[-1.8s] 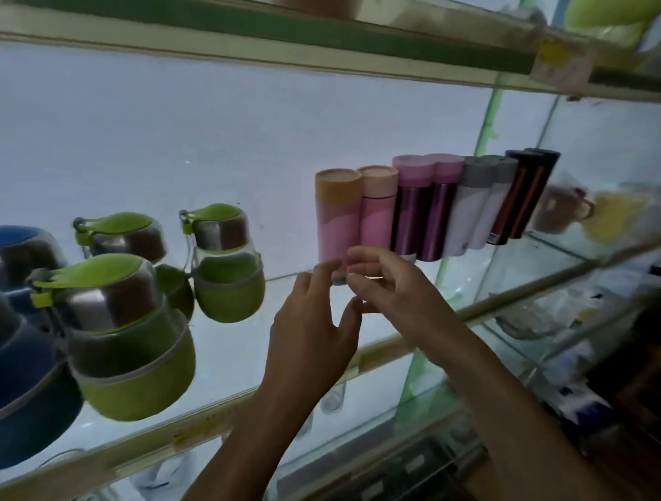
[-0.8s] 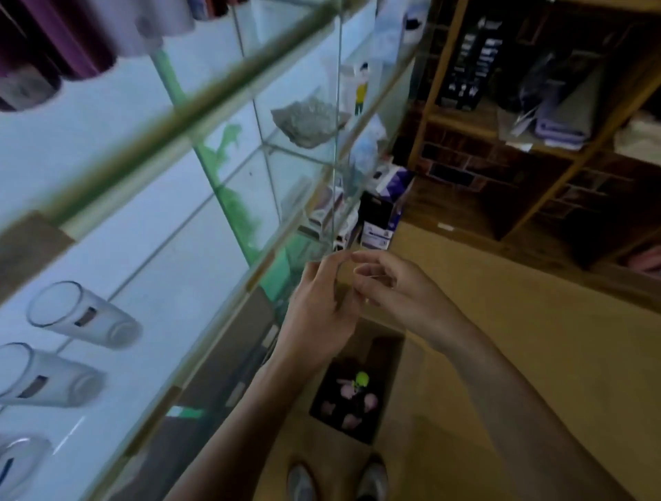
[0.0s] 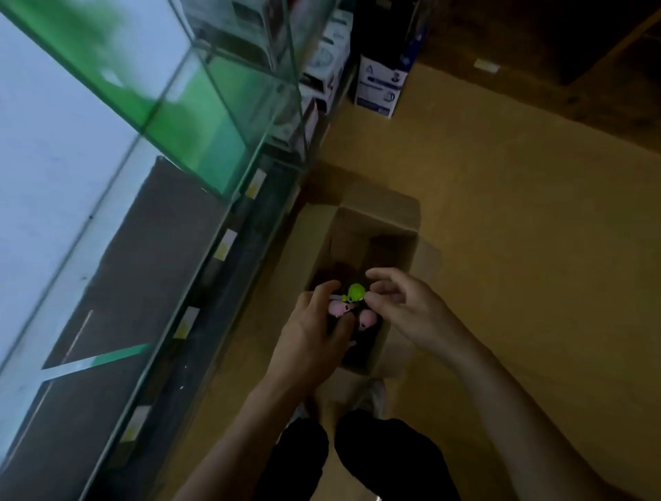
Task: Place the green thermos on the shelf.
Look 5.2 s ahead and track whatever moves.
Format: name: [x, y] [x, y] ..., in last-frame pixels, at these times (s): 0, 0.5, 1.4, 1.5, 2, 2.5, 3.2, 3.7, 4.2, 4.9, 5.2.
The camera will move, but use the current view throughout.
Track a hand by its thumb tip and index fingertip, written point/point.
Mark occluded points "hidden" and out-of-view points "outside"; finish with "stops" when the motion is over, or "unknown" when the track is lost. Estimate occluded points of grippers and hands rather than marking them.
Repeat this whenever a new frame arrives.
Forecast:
green thermos with steel cap: [356, 294] [356, 294] [355, 296] [355, 296] [358, 285] [352, 284] [353, 284] [351, 279] [347, 292] [356, 347] [383, 445]
left hand: [352, 307]/[342, 275] [351, 302]/[347, 283] [351, 300]/[342, 295] [348, 299]/[342, 296] [351, 284]/[351, 286] [339, 257]/[340, 264] [341, 267]/[349, 267] [355, 295]/[346, 263] [354, 311]/[339, 277] [372, 395]/[342, 311] outside/[351, 341]
right hand: [366, 290]/[364, 271] [362, 300]/[364, 285] [359, 306]/[356, 281] [359, 306]/[355, 279] [358, 294]/[362, 264] [346, 277]/[353, 261] [357, 272]/[349, 264] [350, 271]/[350, 263] [351, 284]/[345, 276] [375, 332]/[355, 302] [434, 430]/[376, 316]

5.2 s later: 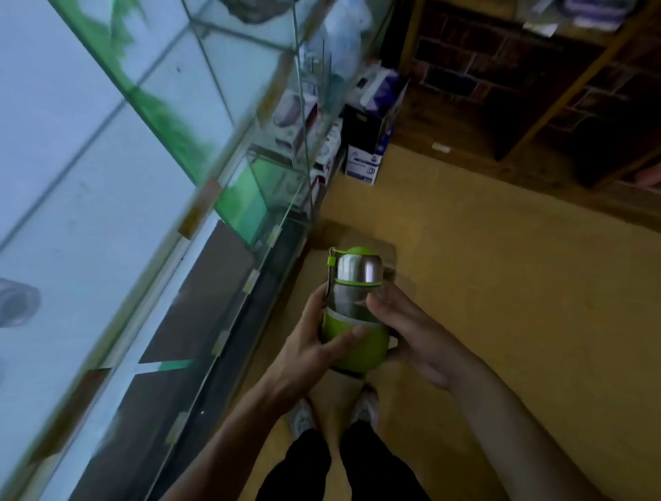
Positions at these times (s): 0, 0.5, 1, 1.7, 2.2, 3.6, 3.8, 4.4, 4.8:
green thermos with steel cap: [356, 309] [341, 284] hidden hidden hidden hidden hidden hidden hidden
left hand: [365, 330]/[346, 283] [359, 322]/[328, 221] unknown
right hand: [367, 294]/[354, 276] [367, 263]/[339, 204] unknown

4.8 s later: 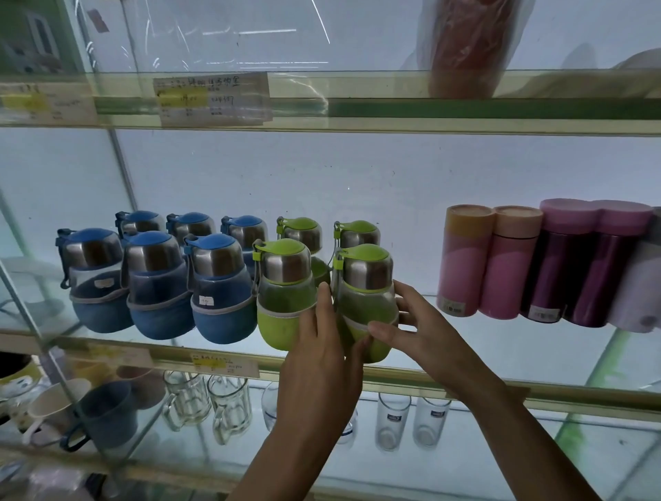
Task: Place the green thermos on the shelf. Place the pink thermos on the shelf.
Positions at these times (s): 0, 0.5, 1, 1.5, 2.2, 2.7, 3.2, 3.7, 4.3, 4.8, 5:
left hand: [371, 333]/[324, 275] [356, 337]/[321, 281] [359, 343]/[330, 284] [416, 342]/[414, 311] [583, 376]/[593, 329] outside outside outside outside outside outside
right hand: [369, 326]/[376, 278] [358, 336]/[371, 278] [362, 337]/[372, 279] [420, 326]/[420, 288] [603, 380]/[603, 342] outside outside outside outside outside outside

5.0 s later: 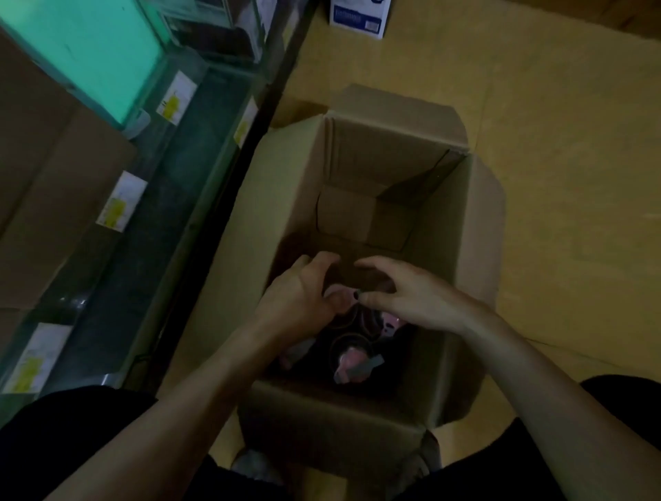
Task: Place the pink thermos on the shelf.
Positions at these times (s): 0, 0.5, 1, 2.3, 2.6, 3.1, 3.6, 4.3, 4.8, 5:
pink thermos with steel cap: [341, 302] [342, 301] [344, 298] [346, 256] [344, 254] [344, 267] [352, 270] [372, 285] hidden hidden
left hand: [348, 290]/[336, 253] [349, 300]/[336, 287] [361, 303]/[342, 290] [333, 243]/[337, 254] [331, 210]/[341, 222] [316, 194]/[332, 204] [347, 219]/[356, 217] [353, 257]/[361, 239] unknown
right hand: [356, 292]/[352, 257] [359, 306]/[345, 281] [352, 299]/[359, 303] [347, 271]/[355, 253] [338, 274]/[360, 226] [343, 268]/[340, 240] [360, 265]/[349, 240] [373, 266]/[362, 253] unknown

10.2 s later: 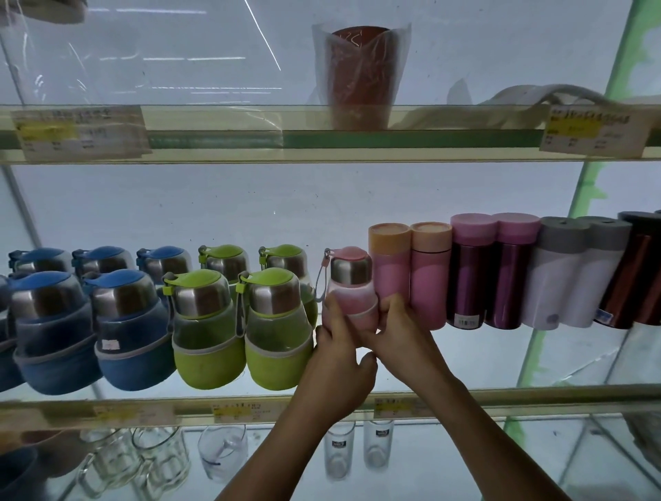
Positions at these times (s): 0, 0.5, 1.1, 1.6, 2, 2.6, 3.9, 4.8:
left hand: [371, 353]/[337, 290] [366, 340]/[322, 285] [374, 349]/[328, 298] [377, 353]/[337, 302] [389, 347]/[374, 298] [481, 370]/[477, 315] outside outside
right hand: [346, 330]/[376, 317] [359, 324]/[367, 305] [362, 321]/[368, 304] [366, 322]/[366, 303] [381, 319]/[378, 303] [489, 376]/[474, 342] outside outside

